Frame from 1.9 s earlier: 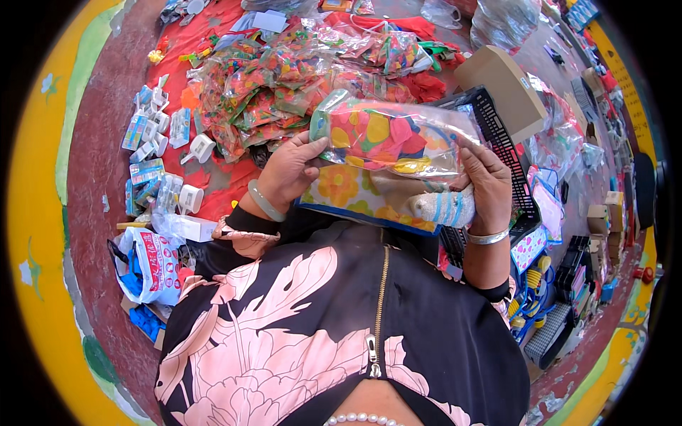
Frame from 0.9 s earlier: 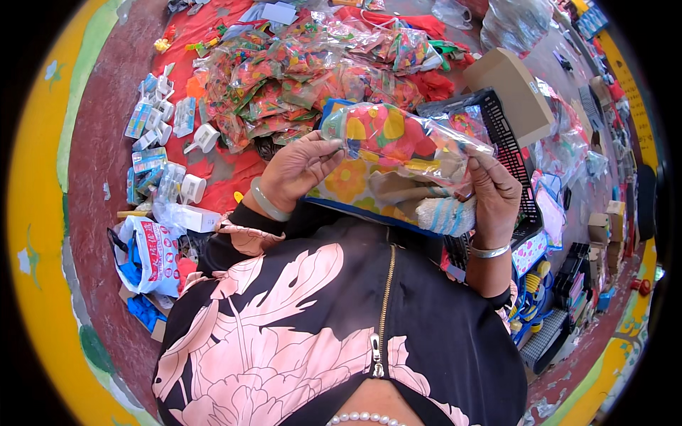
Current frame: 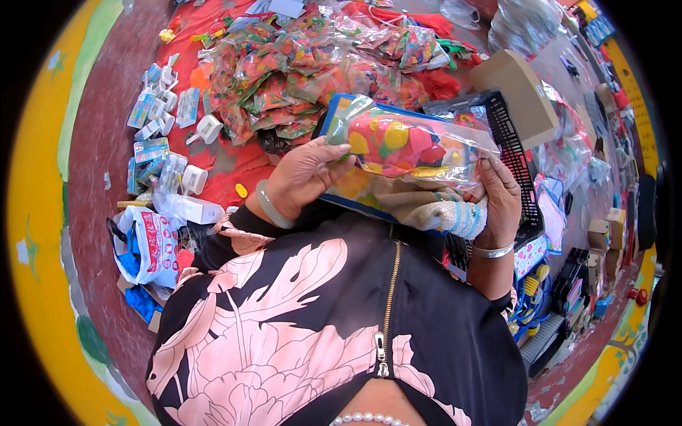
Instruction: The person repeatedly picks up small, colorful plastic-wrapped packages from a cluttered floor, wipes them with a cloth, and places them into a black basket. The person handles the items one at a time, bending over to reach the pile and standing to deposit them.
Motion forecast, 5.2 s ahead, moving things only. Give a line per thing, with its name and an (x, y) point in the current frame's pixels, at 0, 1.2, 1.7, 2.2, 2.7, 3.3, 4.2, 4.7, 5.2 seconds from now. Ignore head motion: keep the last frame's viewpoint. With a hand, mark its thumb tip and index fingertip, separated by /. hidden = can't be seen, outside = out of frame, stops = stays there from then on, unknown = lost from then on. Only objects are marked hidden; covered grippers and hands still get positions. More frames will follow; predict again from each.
clear packet of colorful balloons: (407, 146) (389, 157) (391, 158) (375, 166) (406, 155) (384, 154) (404, 131) (392, 165) (393, 161)
white cloth with blue stripes: (437, 211) (432, 230) (458, 235) (416, 151) (370, 132) (443, 135) (494, 141) (477, 198) (351, 144)
left hand: (343, 142)/(351, 137) (331, 163)/(335, 149) (331, 147)/(339, 151) (339, 136)/(349, 139) (334, 141)/(344, 139) (331, 139)/(340, 144) (338, 116)/(348, 117) (319, 155)/(325, 163) (328, 122)/(327, 114)
right hand: (489, 161)/(481, 149) (450, 189)/(442, 182) (501, 195)/(488, 193) (478, 138)/(467, 127) (350, 171)/(346, 142) (426, 160)/(438, 143) (492, 124)/(492, 123) (458, 230)/(456, 226) (370, 184)/(358, 158)

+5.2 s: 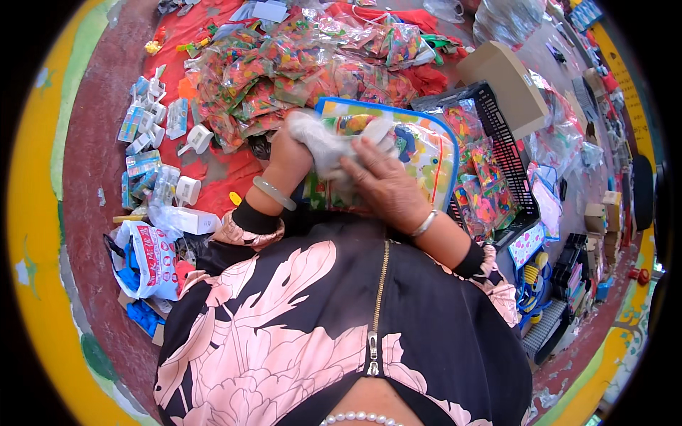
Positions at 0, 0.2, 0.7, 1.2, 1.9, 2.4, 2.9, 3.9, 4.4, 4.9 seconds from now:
clear packet of colorful balloons: (382, 160) (381, 161) (383, 162) (370, 163) (371, 164) (385, 165) (391, 166) (460, 199) (504, 182) (459, 161)
white cloth with blue stripes: (339, 147) (348, 155) (348, 160) (404, 128) (408, 108) (458, 190) (479, 191) (510, 256) (531, 230) (483, 207)
left hand: (314, 127)/(312, 119) (315, 121)/(321, 126) (340, 112)/(345, 103) (335, 114)/(341, 104) (339, 113)/(344, 101) (341, 112)/(347, 100) (363, 130)/(380, 122) (425, 137)/(438, 132) (365, 125)/(372, 119) (350, 128)/(358, 120)
right hand: (360, 186)/(347, 160) (357, 195)/(346, 175) (354, 197)/(344, 176) (401, 155)/(403, 132) (373, 138)/(367, 119) (447, 150)/(455, 158) (451, 154)/(448, 137) (528, 235)/(522, 229) (547, 193)/(543, 196) (497, 186)/(502, 186)

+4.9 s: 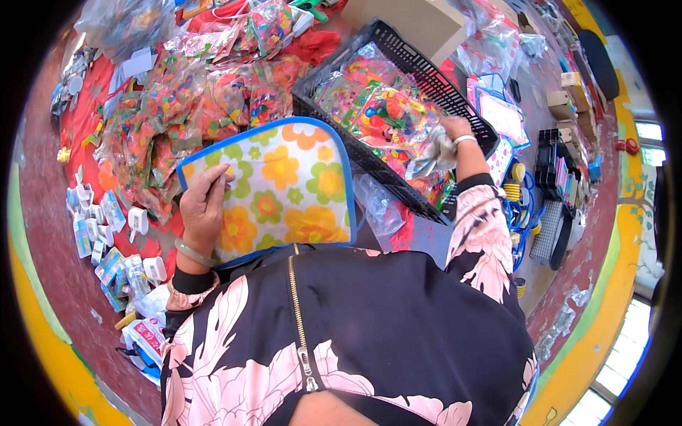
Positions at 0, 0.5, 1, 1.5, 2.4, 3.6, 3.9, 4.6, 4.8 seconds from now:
clear packet of colorful balloons: (386, 115) (385, 100) stops
clear packet of colorful balloons: hidden hidden hidden hidden (183, 137) (150, 201) (260, 203) (243, 191) (246, 192)
white cloth with blue stripes: (432, 152) (445, 134) (267, 158) (277, 143) (278, 145) (426, 169) (430, 169) (281, 190) (299, 175)
left hand: (222, 180)/(225, 166) (229, 178)/(230, 165) (181, 174)/(187, 161) (201, 159)/(206, 157) (165, 144)/(167, 142) (98, 218)/(79, 185) (191, 218)/(197, 209) (195, 164)/(210, 162) (193, 174)/(206, 170)
right hand: (438, 125)/(444, 121) (453, 92)/(447, 93) (294, 191)/(280, 175) (306, 179)/(294, 168) (306, 178)/(295, 166) (456, 150)/(427, 138) (457, 148)/(429, 136) (296, 206)/(284, 182) (311, 202)/(295, 186)

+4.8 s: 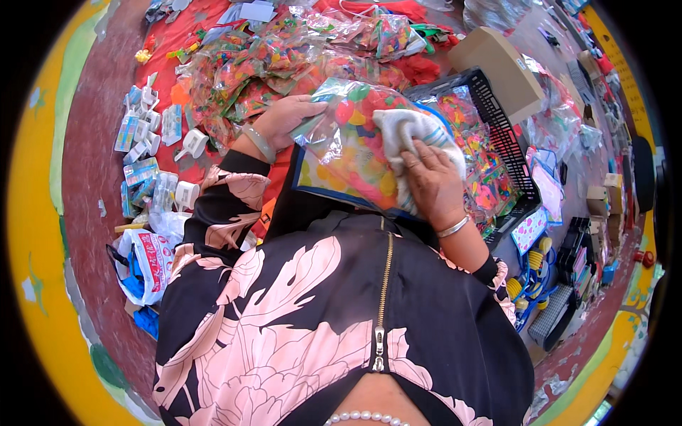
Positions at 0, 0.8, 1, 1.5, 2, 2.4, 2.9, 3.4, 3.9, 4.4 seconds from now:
clear packet of colorful balloons: (360, 141) (371, 148) (372, 149) (378, 146) (379, 143) (393, 141) (394, 130) (378, 143) (370, 148) (380, 151)
white cloth with blue stripes: (416, 144) (381, 125) (426, 113) (474, 157) (477, 160) (500, 186) (503, 171) (460, 164) (460, 124) (338, 127)
left hand: (324, 103)/(333, 107) (320, 145)/(331, 139) (320, 146)/(331, 139) (307, 96)/(323, 105) (326, 99)/(337, 95) (320, 111)/(332, 103) (302, 69)/(316, 71) (305, 162)/(315, 160) (316, 161)/(319, 137) (313, 168)/(316, 137)
right hand: (414, 169)/(409, 151) (383, 156)/(378, 131) (430, 148)/(431, 128) (464, 117)/(468, 112) (466, 124)/(470, 120) (495, 136)/(497, 135) (501, 127)/(502, 127) (446, 211)/(443, 203) (481, 107)/(482, 89) (339, 170)/(335, 143)

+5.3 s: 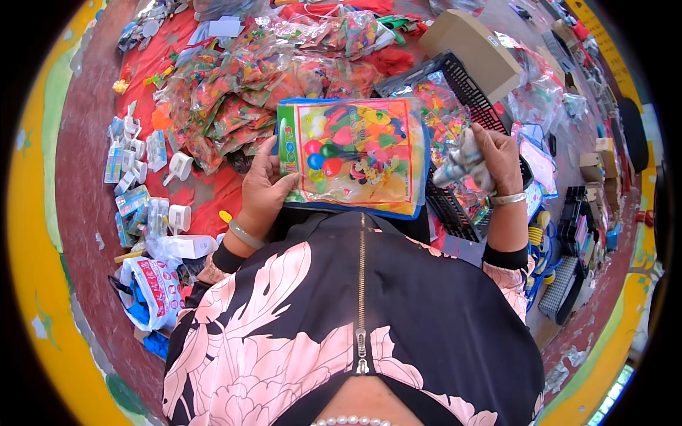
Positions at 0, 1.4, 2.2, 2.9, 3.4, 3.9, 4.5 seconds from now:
clear packet of colorful balloons: (350, 152) (470, 156) (436, 155) (458, 124) stops
white cloth with blue stripes: (465, 162) (511, 149) (482, 155) (364, 124) (369, 115) (372, 112) (358, 110)
left hand: (298, 175)/(282, 138) (282, 169)/(285, 151) (286, 167)/(290, 155) (270, 149)/(289, 159) (241, 142)/(244, 143) (231, 137)/(235, 139) (217, 149)/(219, 150)
right hand: (476, 137)/(469, 141) (523, 127)/(519, 129) (482, 142)/(485, 149) (375, 158)/(365, 142) (391, 151)/(382, 139) (391, 144)/(384, 136) (382, 140)/(371, 130)

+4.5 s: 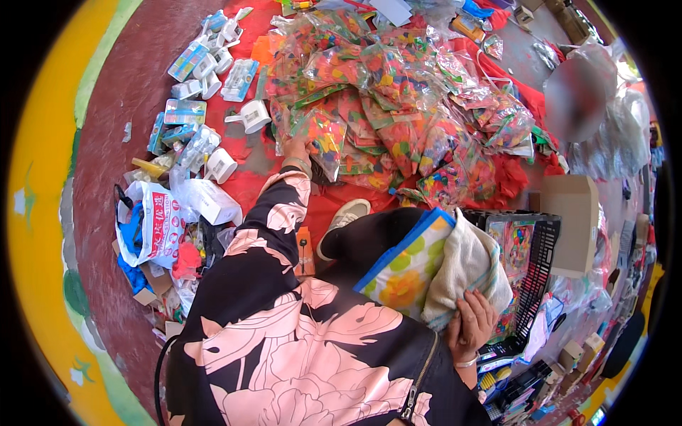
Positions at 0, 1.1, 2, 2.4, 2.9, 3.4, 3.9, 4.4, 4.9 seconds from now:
clear packet of colorful balloons: (318, 138) (525, 309) (495, 320) (497, 323) (458, 355) (465, 367) (446, 357) (427, 290) (441, 294)
white cloth with blue stripes: (467, 268) (476, 374) (488, 390) (504, 384) (492, 397) (492, 421) (499, 390) (519, 368) (438, 270)
left hand: (303, 133)/(304, 135) (389, 295)/(510, 236) (446, 248)/(475, 241) (395, 276)/(418, 262) (404, 301)/(400, 298) (377, 340)/(425, 313) (401, 335)/(415, 333) (398, 241)/(398, 239) (397, 242)/(402, 240)
right hand: (460, 313)/(460, 301) (491, 375)/(549, 330) (514, 370)/(522, 366) (534, 364)/(541, 357) (531, 372)/(533, 369) (529, 406)/(541, 398) (533, 367)/(533, 362) (565, 362)/(574, 353) (377, 290)/(404, 261)

